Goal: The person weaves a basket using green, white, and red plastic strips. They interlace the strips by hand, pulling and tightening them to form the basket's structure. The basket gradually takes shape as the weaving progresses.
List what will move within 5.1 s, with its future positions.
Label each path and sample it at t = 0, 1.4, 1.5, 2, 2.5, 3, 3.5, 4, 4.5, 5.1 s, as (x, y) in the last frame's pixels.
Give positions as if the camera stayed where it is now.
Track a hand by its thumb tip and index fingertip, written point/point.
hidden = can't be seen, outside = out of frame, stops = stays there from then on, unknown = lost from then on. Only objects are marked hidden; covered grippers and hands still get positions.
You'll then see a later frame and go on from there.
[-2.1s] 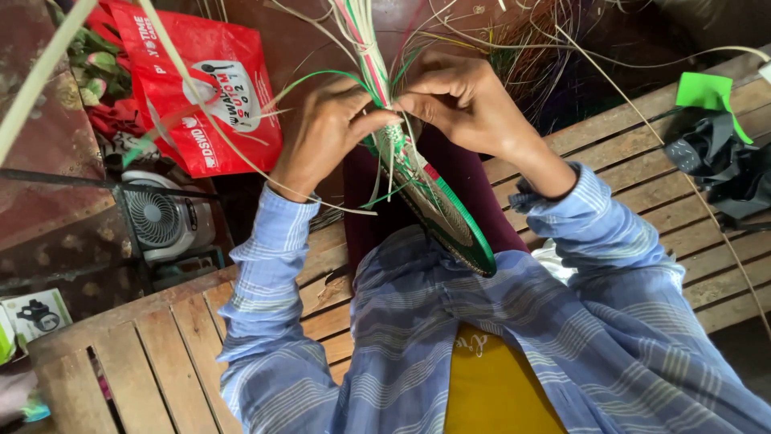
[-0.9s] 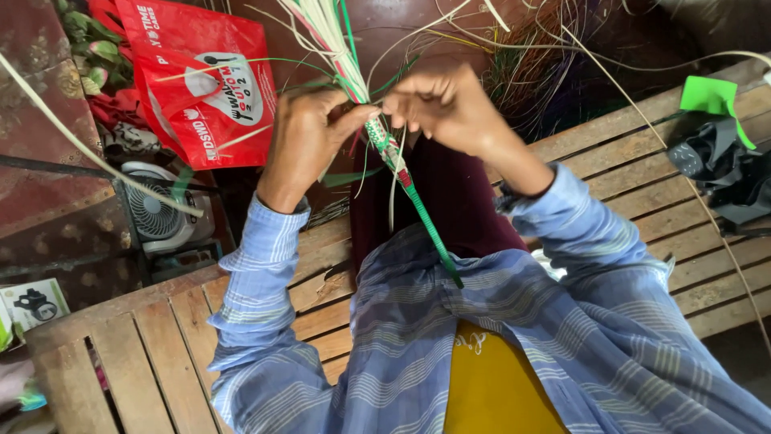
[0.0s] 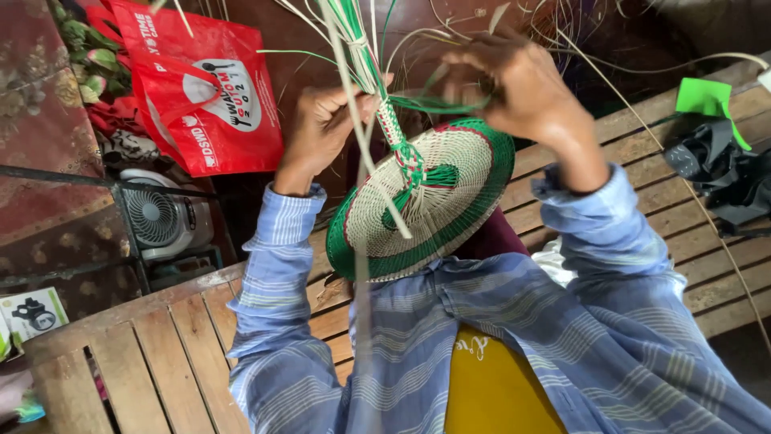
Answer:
green and white woven basket piece with strip bundle: (417, 183) (413, 180) (415, 181) (430, 166) (425, 160) (425, 169) (423, 172) (406, 167) (420, 201) (416, 191)
left hand: (375, 104)/(385, 90) (378, 74)/(348, 109) (387, 85)/(391, 82) (420, 70)/(391, 97) (393, 68)/(385, 88) (390, 77)/(363, 105) (381, 82)/(342, 118) (373, 80)/(377, 79) (384, 80)/(386, 100) (401, 99)/(366, 116)
right hand: (459, 94)/(446, 60) (390, 144)/(390, 149) (397, 142)/(393, 119) (442, 47)/(456, 15) (400, 111)/(424, 97) (434, 12)/(424, 62) (390, 119)/(437, 120) (446, 50)/(429, 96) (386, 148)/(378, 151) (413, 83)/(390, 86)

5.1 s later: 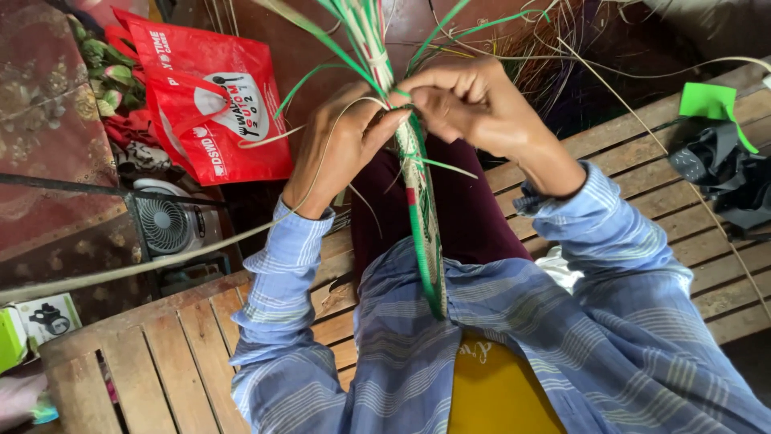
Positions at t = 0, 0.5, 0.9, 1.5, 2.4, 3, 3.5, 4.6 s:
green and white woven basket piece with strip bundle: (417, 199) (425, 208) (420, 201) (421, 200) (447, 198) (434, 196) (431, 195) (420, 192)
left hand: (402, 111)/(369, 127) (401, 122)/(402, 133) (402, 105)/(356, 128) (417, 122)/(372, 133) (455, 115)/(428, 119) (412, 107)/(394, 115) (402, 108)/(404, 114) (389, 114)/(381, 111)
right hand: (412, 96)/(391, 99) (410, 120)/(395, 98) (425, 141)/(421, 134) (406, 99)/(401, 91) (480, 94)/(445, 82) (401, 124)/(421, 138) (409, 77)/(408, 79) (390, 86)/(402, 78)

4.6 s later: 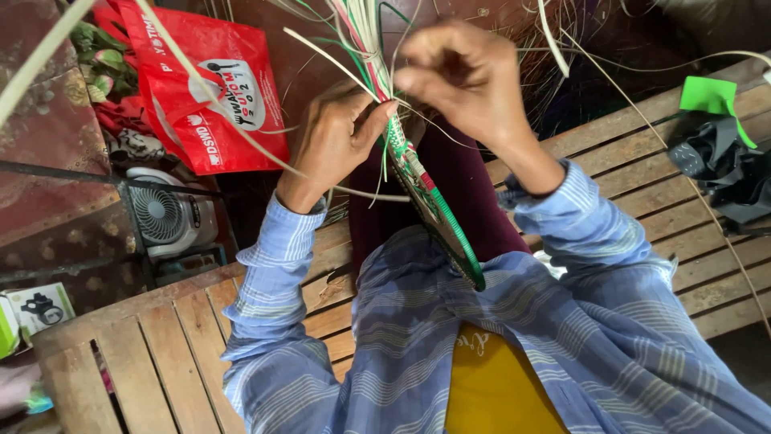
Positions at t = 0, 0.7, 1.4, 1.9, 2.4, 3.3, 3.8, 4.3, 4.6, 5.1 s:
green and white woven basket piece with strip bundle: (424, 187) (414, 185) (435, 212) (445, 204) (442, 210) (451, 205) (452, 204) (445, 200) (446, 196) (439, 170)
left hand: (394, 105)/(385, 102) (389, 110)/(360, 111) (418, 121)/(415, 119) (419, 103)/(427, 111) (431, 80)/(403, 110) (434, 97)/(444, 104) (444, 94)/(458, 84) (443, 75)/(403, 110) (449, 83)/(401, 108) (441, 77)/(454, 66)
right hand: (395, 76)/(409, 68) (410, 96)/(400, 114) (407, 138)/(424, 143) (435, 99)/(434, 86) (420, 173)/(425, 169) (466, 70)/(459, 62) (445, 54)/(460, 51) (433, 151)/(436, 144) (455, 93)/(480, 122) (476, 72)/(471, 54)

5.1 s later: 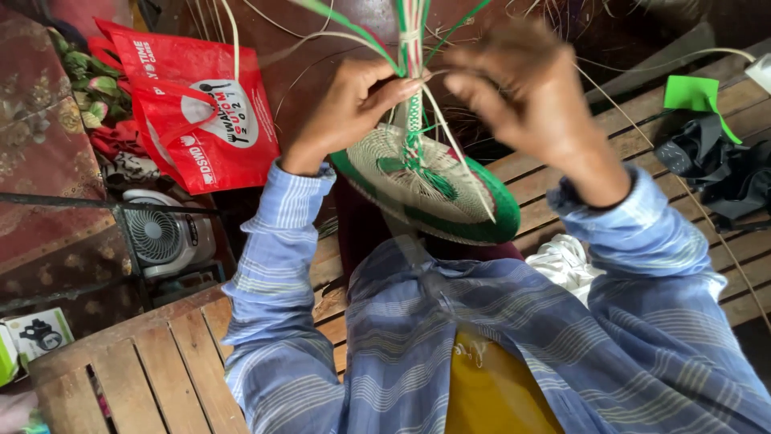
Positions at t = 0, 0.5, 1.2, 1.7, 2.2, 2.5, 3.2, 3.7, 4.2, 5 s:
green and white woven basket piece with strip bundle: (419, 176) (418, 179) (411, 177) (411, 184) (405, 201) (419, 216) (422, 206) (424, 204) (425, 204) (418, 202)
left hand: (417, 85)/(430, 75) (393, 83)/(388, 95) (375, 82)/(355, 117) (376, 94)/(342, 122) (376, 121)/(390, 105) (394, 128)/(396, 126) (386, 106)/(381, 130) (401, 104)/(378, 126) (405, 105)/(366, 130) (400, 96)/(350, 125)
right hand: (446, 80)/(442, 64) (394, 119)/(403, 95) (451, 73)/(441, 104) (397, 106)/(389, 115) (391, 144)/(379, 102) (390, 144)/(428, 155) (399, 104)/(393, 104) (406, 148)/(417, 114) (412, 58)/(413, 72) (408, 120)/(408, 112)

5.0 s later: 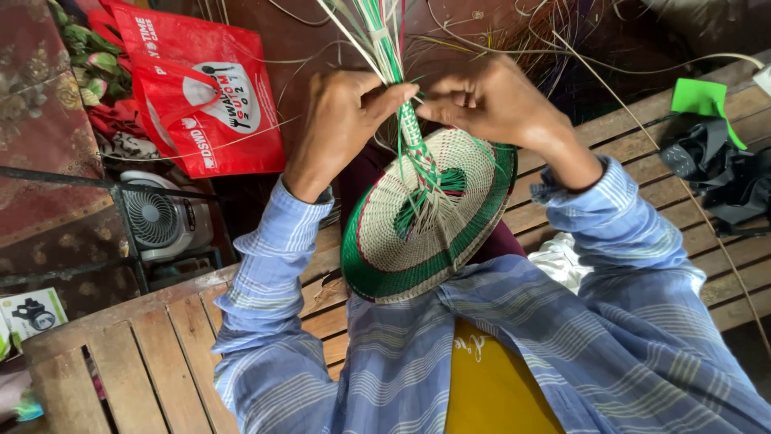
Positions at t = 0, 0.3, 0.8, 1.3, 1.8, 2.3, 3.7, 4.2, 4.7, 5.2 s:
left hand: (415, 90)/(362, 118) (426, 86)/(380, 114) (429, 78)/(403, 108) (452, 82)/(424, 99) (430, 88)/(444, 86) (407, 72)/(379, 101) (425, 118)/(420, 111) (419, 98)/(404, 120) (414, 87)/(414, 105) (421, 108)/(381, 110)
right hand: (421, 115)/(421, 107) (474, 52)/(439, 35) (446, 55)/(456, 80) (463, 75)/(460, 88) (453, 68)/(464, 54) (410, 138)/(406, 129) (416, 126)/(454, 149) (447, 104)/(449, 81) (448, 161)/(415, 132) (449, 72)/(436, 83)

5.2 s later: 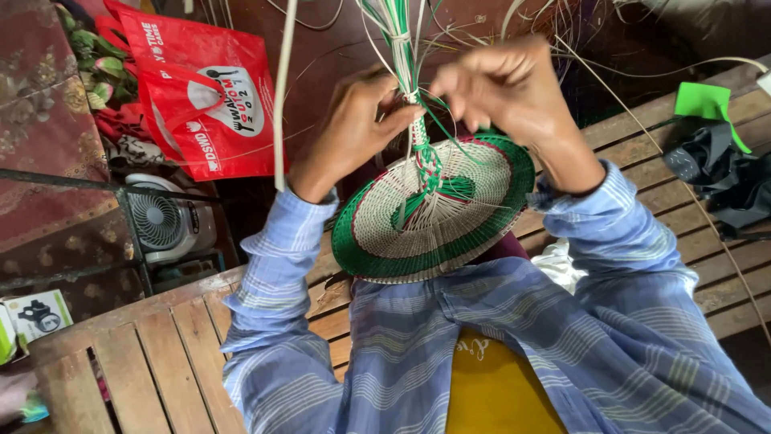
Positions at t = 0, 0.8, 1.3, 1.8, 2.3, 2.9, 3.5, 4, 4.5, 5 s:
green and white woven basket piece with strip bundle: (431, 199) (427, 196) (434, 190) (435, 189) (431, 194) (422, 186) (416, 187) (407, 187) (409, 191) (424, 206)
left hand: (421, 113)/(382, 115) (425, 88)/(400, 98) (423, 81)/(437, 72) (431, 91)/(422, 97) (420, 99)/(393, 119) (393, 91)/(361, 122) (395, 100)/(390, 98) (381, 95)/(357, 115) (372, 122)/(390, 111) (393, 106)/(403, 89)
right hand: (449, 78)/(436, 89) (445, 91)/(434, 104) (455, 71)/(468, 87) (424, 138)/(442, 145) (457, 72)/(445, 78) (407, 147)/(411, 148) (394, 74)/(385, 28) (398, 105)/(397, 90) (403, 138)/(398, 112) (430, 91)/(428, 92)

